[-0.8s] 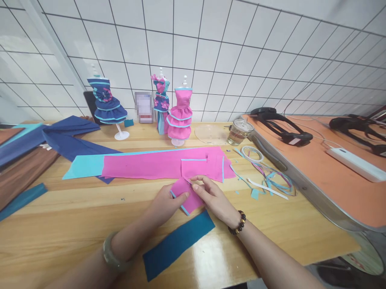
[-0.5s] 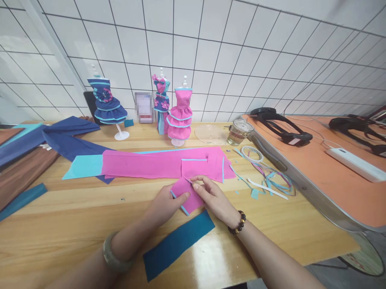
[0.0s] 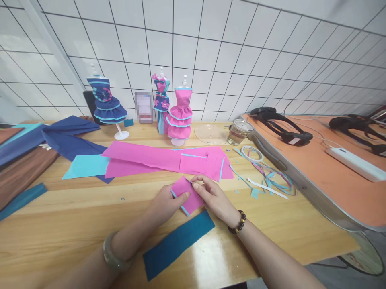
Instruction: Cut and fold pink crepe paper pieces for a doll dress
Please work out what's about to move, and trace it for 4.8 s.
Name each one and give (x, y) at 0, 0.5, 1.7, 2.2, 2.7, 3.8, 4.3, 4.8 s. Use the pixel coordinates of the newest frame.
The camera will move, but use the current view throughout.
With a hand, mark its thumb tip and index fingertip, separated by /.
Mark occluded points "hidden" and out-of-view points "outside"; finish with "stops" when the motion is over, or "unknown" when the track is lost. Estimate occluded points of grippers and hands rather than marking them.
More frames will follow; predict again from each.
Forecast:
small pink crepe paper piece with blue trim: (188, 197) (187, 199) (188, 203) (189, 202) (189, 203) (180, 186) stops
small thread snips: (193, 183) (193, 184) (192, 186) (191, 185) (192, 185) (201, 184) (199, 186) (198, 186)
left hand: (190, 194)/(188, 198) (187, 184)/(189, 188) (187, 184)/(184, 195) (187, 184)/(184, 196) (187, 185)/(186, 196) (173, 173)/(177, 177) stops
right hand: (194, 183)/(192, 183) (194, 185)/(191, 183) (193, 186)/(189, 184) (192, 185)/(190, 184) (193, 184)/(192, 184) (205, 181)/(201, 192) (202, 182)/(208, 197) (201, 182)/(207, 197)

